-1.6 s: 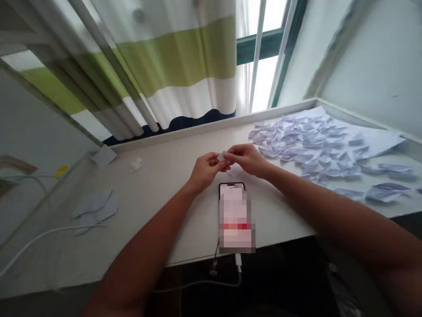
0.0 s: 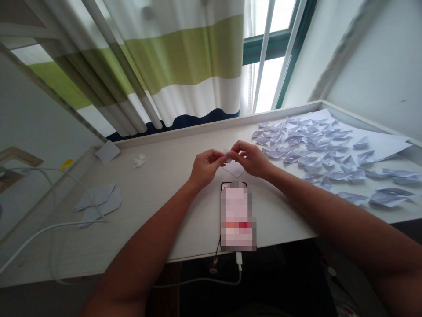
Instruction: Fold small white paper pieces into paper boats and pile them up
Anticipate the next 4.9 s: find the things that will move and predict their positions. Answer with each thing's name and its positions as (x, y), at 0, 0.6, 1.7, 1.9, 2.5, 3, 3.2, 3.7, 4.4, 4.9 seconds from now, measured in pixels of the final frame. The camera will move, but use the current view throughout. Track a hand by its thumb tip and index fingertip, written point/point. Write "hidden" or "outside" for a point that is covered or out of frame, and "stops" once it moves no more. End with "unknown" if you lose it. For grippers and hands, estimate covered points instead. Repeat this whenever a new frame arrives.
left hand: (232, 157)/(226, 158) (230, 151)/(222, 151) (228, 154)/(223, 154) (227, 155)/(225, 153) (230, 159)/(224, 152) (228, 154)/(227, 161) (227, 154)/(228, 160) (230, 155)/(227, 159) (231, 157)/(225, 154) (223, 150)/(221, 151)
right hand: (226, 154)/(231, 157) (225, 153)/(230, 155) (226, 155)/(226, 151) (228, 154)/(226, 153) (227, 157)/(228, 155) (225, 156)/(226, 153) (228, 147)/(228, 157) (225, 154)/(228, 160) (225, 155)/(224, 155) (224, 156)/(217, 155)

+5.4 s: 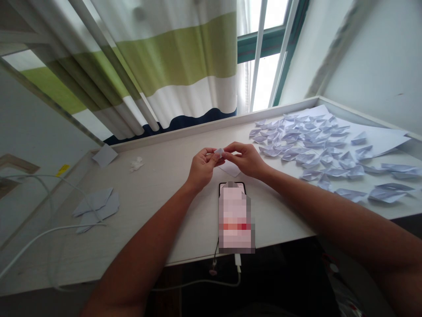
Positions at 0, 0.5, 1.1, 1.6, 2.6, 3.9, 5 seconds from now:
small white paper boat: (219, 153) (225, 161) (222, 151) (226, 148) (222, 154) (233, 141) hidden
left hand: (224, 150)/(219, 153) (228, 157)/(227, 164) (222, 147)/(223, 151) (222, 151)/(214, 155) (226, 153)/(219, 152) (238, 143)/(234, 145) (183, 144)/(181, 146)
right hand: (220, 153)/(221, 154) (221, 156)/(226, 162) (224, 145)/(229, 151) (229, 139)/(232, 147) (221, 155)/(223, 155) (234, 143)/(232, 143) (206, 136)/(207, 137)

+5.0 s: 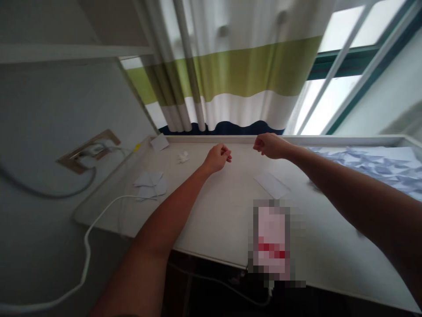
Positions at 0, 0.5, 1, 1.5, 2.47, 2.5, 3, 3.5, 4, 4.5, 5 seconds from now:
white paper sheet: (271, 185) (271, 185) (271, 185) (271, 185) (275, 170) (275, 169) (269, 172) (270, 181) (272, 174) (269, 179) (271, 180)
left hand: (228, 151)/(226, 153) (144, 200)/(148, 189) (153, 198)/(157, 190) (239, 179)/(240, 170) (275, 178)/(266, 173) (275, 178)/(265, 173) (270, 173)/(262, 170) (265, 178)/(269, 173) (275, 178)/(266, 178) (273, 181)/(265, 181) (274, 181)/(264, 182)
right hand: (251, 148)/(253, 150) (157, 201)/(154, 191) (165, 199)/(163, 194) (252, 176)/(254, 173) (282, 171)/(276, 173) (282, 173)/(276, 174) (275, 176)/(275, 172) (275, 177)/(275, 171) (275, 178)/(269, 178) (274, 180)/(269, 182) (278, 176)/(274, 179)

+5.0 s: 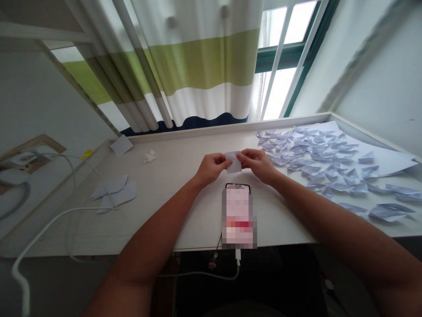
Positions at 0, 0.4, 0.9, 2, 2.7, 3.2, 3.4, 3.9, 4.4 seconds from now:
left hand: (236, 162)/(229, 165) (236, 161)/(231, 161) (229, 158)/(232, 160) (239, 166)/(233, 169) (244, 164)/(235, 159) (234, 153)/(231, 159) (233, 153)/(230, 159) (238, 162)/(232, 157) (239, 161)/(228, 160)
right hand: (236, 155)/(237, 160) (234, 158)/(236, 164) (238, 157)/(236, 160) (234, 158)/(236, 167) (235, 155)/(237, 154) (230, 167)/(229, 159) (232, 167)/(229, 159) (235, 157)/(238, 161) (233, 157)/(236, 159)

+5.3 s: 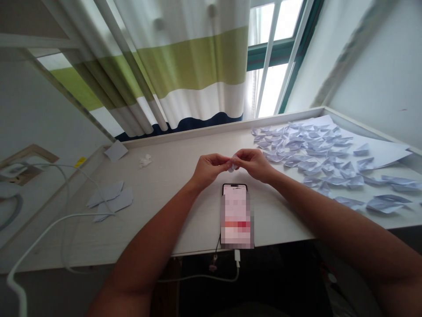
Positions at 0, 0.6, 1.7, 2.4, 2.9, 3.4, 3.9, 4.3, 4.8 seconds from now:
white paper sheet: (233, 166) (234, 167) (231, 159) (231, 152) stops
left hand: (237, 165)/(232, 162) (237, 166)/(231, 164) (233, 157)/(227, 159) (230, 157)/(226, 151) (235, 161)/(234, 155) (239, 162)/(235, 160) (237, 160)/(236, 162) (239, 160)/(236, 166) (237, 157)/(233, 160)

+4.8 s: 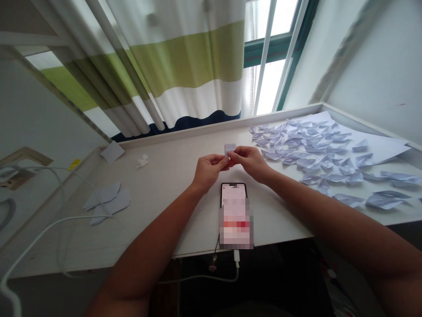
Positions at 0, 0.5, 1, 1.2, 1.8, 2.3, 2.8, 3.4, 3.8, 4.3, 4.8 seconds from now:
white paper sheet: (229, 151) (231, 151) (230, 159) (231, 147) (228, 156) (225, 158) (222, 163) (225, 159) (225, 156) (224, 159) (227, 158)
left hand: (235, 156)/(231, 159) (237, 156)/(231, 161) (230, 151)/(228, 161) (223, 146)/(228, 155) (228, 154)/(225, 157) (224, 153)/(226, 152) (227, 153)/(224, 162) (230, 158)/(224, 156) (225, 157)/(222, 153) (231, 164)/(230, 155) (229, 156)/(226, 156)
right hand: (227, 153)/(232, 159) (228, 152)/(234, 159) (231, 149)/(232, 161) (233, 145)/(233, 158) (225, 159)/(225, 155) (227, 157)/(226, 157) (224, 160)/(226, 166) (227, 156)/(230, 160) (225, 163)/(224, 154) (228, 157)/(230, 159) (228, 156)/(234, 159)

